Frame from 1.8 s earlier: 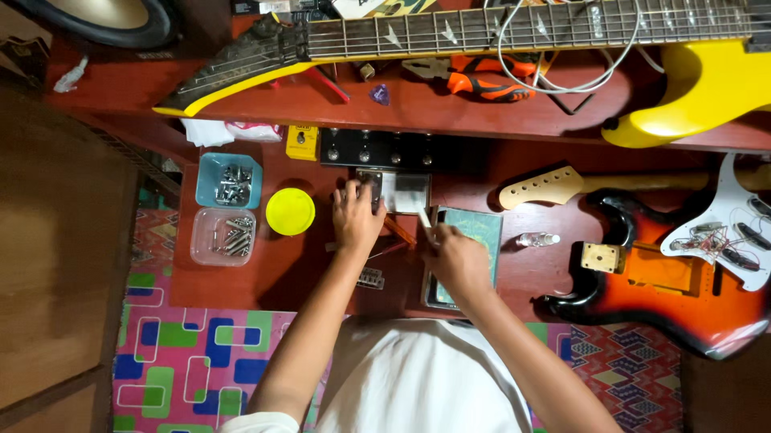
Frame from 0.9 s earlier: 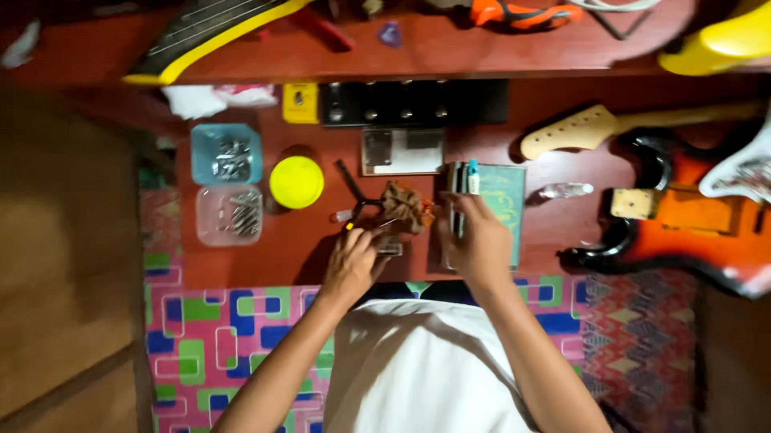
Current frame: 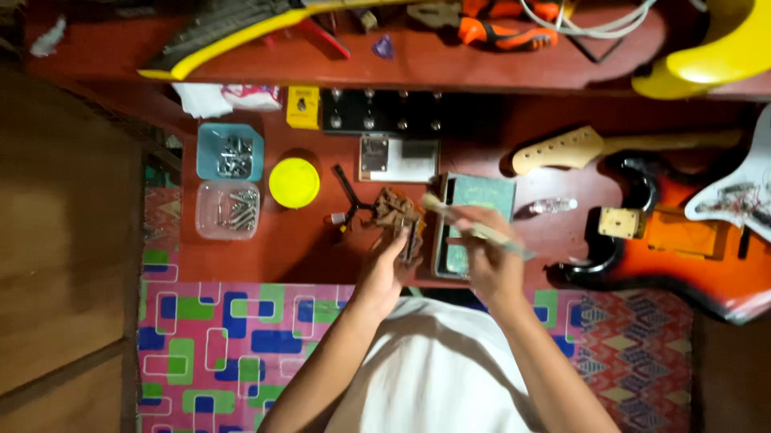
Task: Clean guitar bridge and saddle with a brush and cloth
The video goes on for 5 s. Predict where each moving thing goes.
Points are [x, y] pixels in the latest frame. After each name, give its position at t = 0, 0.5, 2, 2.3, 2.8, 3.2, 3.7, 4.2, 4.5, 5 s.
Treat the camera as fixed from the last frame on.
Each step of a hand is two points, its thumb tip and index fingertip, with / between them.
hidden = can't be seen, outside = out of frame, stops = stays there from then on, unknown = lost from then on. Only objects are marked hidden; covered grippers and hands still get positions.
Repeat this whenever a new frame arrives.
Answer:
metal guitar bridge: [407, 239] [442, 247] [472, 249] [434, 274] [364, 271] [368, 272] [418, 261] [476, 215] [498, 235] [438, 257]
white paintbrush with teal tip: [476, 226] [504, 284] [572, 311] [480, 321] [411, 341] [430, 337] [492, 260] [583, 302] [574, 319] [502, 268]
left hand: [408, 229]/[408, 227] [444, 231]/[442, 224] [461, 233]/[464, 213] [423, 251]/[424, 241] [365, 245]/[366, 240] [361, 246]/[360, 255] [404, 235]/[400, 235] [476, 247]/[451, 210] [470, 210]/[513, 216] [410, 238]/[438, 218]
right hand: [458, 223]/[451, 218] [483, 272]/[472, 274] [555, 309]/[526, 282] [484, 314]/[453, 290] [406, 328]/[404, 329] [411, 328]/[397, 321] [438, 258]/[458, 246] [527, 291]/[526, 281] [553, 305]/[522, 292] [503, 285]/[513, 280]

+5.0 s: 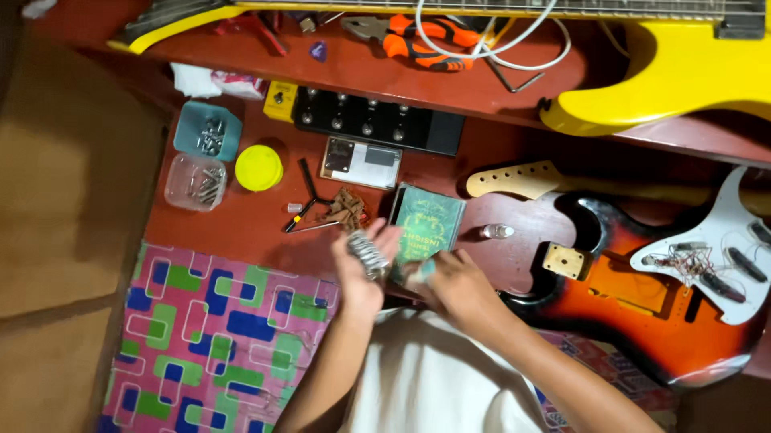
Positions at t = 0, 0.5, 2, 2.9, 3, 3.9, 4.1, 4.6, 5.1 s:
metal guitar bridge: [367, 254] [373, 232] [421, 263] [443, 255] [440, 254] [299, 244] [300, 247] [302, 240] hidden
white paintbrush with teal tip: [418, 273] [404, 217] stops
brown cloth: [346, 208] [346, 208] [346, 208] [346, 208] [346, 208] [352, 201] [345, 201] [305, 238] [339, 240]
small clear spray bottle: [496, 231] [496, 231] [466, 266] [470, 272] [466, 270] [484, 219] stops
left hand: [344, 230]/[382, 219] [348, 206]/[391, 199] [439, 230]/[449, 215] [448, 243]/[446, 205] [449, 245]/[449, 210] [301, 237]/[304, 227] [295, 235]/[304, 226] [296, 236]/[309, 237] [320, 240]/[331, 238]
right hand: [413, 289]/[426, 287] [489, 239]/[559, 229] [461, 288]/[448, 247] [464, 289]/[452, 246] [461, 284]/[447, 246] [343, 214]/[370, 218] [336, 207]/[347, 211] [270, 279]/[267, 279] [319, 261]/[333, 240]

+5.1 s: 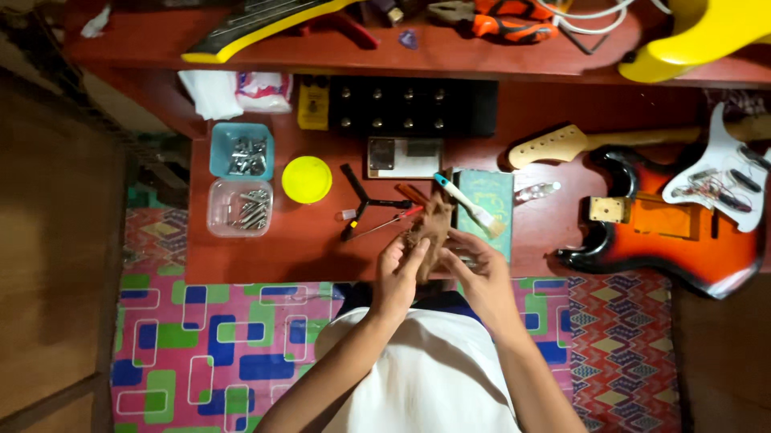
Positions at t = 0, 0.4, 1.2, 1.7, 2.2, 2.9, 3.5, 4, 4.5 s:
metal guitar bridge: hidden hidden hidden hidden [514, 223] [420, 208] [427, 225] [414, 226] hidden
brown cloth: [431, 235] [512, 232] [626, 181] [592, 220] [599, 211] [458, 184] [475, 196] [457, 176] [411, 159]
left hand: [436, 232]/[438, 230] [488, 229]/[500, 250] [568, 223]/[538, 195] [517, 229]/[502, 223] [499, 217]/[500, 212] [423, 171]/[439, 152] [412, 200]/[436, 185] [402, 188]/[418, 173] [402, 168]/[419, 187]
right hand: [436, 254]/[439, 232] [494, 230]/[488, 227] [547, 212]/[551, 199] [545, 217]/[544, 206] [523, 238]/[532, 240] [438, 242]/[429, 240] [473, 225]/[504, 219] [509, 217]/[528, 222] [415, 233]/[403, 197]

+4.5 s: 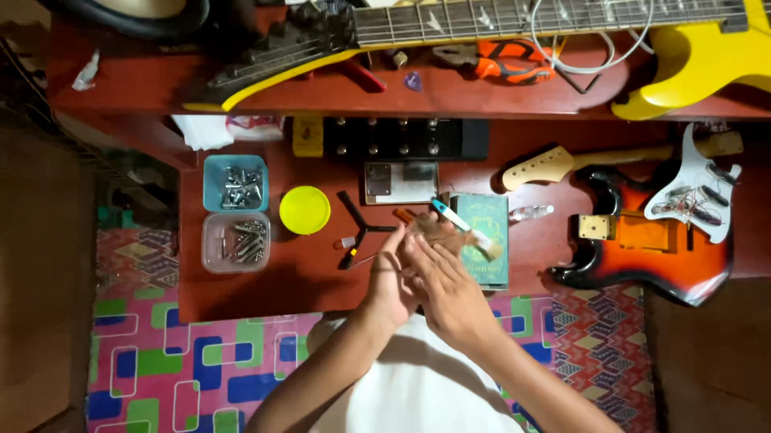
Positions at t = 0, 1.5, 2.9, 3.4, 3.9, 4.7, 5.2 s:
metal guitar bridge: hidden hidden [495, 214] hidden hidden [365, 274] [410, 257]
brown cloth: [437, 238] [468, 236] [519, 202] [488, 228] [422, 257] [378, 294] [428, 282]
left hand: [405, 210]/[422, 228] [418, 238]/[436, 228] [503, 210]/[485, 203] [462, 224]/[476, 209] [408, 243]/[428, 226] [357, 249]/[390, 227] [415, 245]/[431, 231]
right hand: [423, 279]/[411, 245] [454, 282]/[447, 249] [522, 208]/[527, 208] [503, 251]/[491, 237] [437, 280]/[437, 252] [371, 334]/[376, 303] [429, 323]/[418, 306]

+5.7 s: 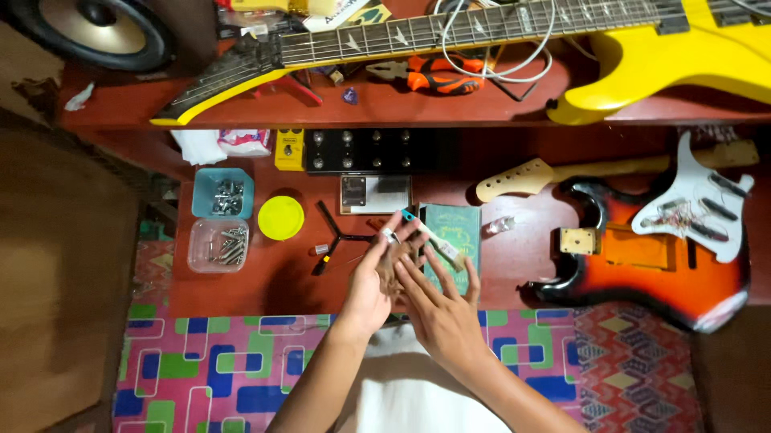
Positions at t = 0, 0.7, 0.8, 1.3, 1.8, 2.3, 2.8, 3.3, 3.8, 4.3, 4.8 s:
metal guitar bridge: [389, 239] [446, 284] [448, 286] [428, 281] [409, 278] [406, 266] [407, 268] [416, 261] [409, 261] hidden hidden
brown cloth: [398, 267] [432, 264] [434, 264] [455, 283] [462, 306] [472, 352] [498, 343] [467, 314] [437, 286] [426, 282] [414, 264]
left hand: [383, 234]/[400, 212] [426, 253]/[435, 247] [428, 257]/[438, 251] [431, 263]/[447, 258] [400, 258]/[424, 258] [396, 236]/[437, 225] [427, 267]/[423, 265] [427, 253]/[420, 264] [400, 243]/[435, 246] [405, 247]/[447, 239] [394, 239]/[444, 226]
right hand: [405, 298]/[396, 265] [439, 267]/[444, 250] [445, 259]/[446, 245] [460, 294]/[457, 274] [480, 314]/[479, 286] [485, 351]/[460, 341] [490, 356]/[460, 346] [461, 312]/[444, 271] [459, 318]/[448, 265] [442, 285]/[431, 252] [417, 304]/[416, 258]

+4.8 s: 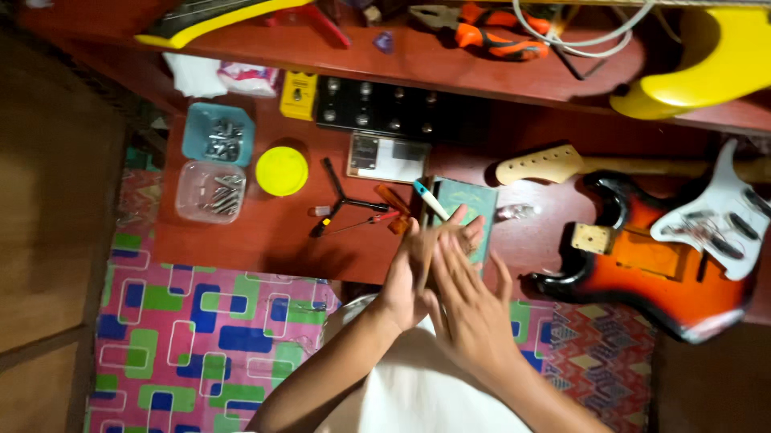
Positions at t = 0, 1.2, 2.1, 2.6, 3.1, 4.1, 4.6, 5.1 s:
metal guitar bridge: hidden [386, 191] [397, 253] [430, 261] [406, 235] [413, 167] [413, 170] [402, 171]
white paintbrush with teal tip: [437, 207] [437, 207] [437, 207] [437, 207] [437, 207] [437, 207] [417, 219] [455, 211]
brown cloth: [429, 250] [418, 201] [486, 247] [475, 260] [417, 254] [458, 239] [467, 239] [476, 239]
left hand: [411, 221]/[465, 211] [389, 175]/[402, 164] [405, 235]/[412, 221] [418, 228]/[445, 232] [403, 207]/[421, 201] [415, 183]/[420, 169] [405, 173]/[413, 162] [361, 256]/[376, 248]
right hand: [426, 294]/[432, 245] [441, 181]/[407, 191] [501, 236]/[481, 251] [442, 279]/[461, 247] [416, 287]/[402, 266] [453, 247]/[459, 240] [422, 248]/[442, 240] [452, 245]/[475, 253]

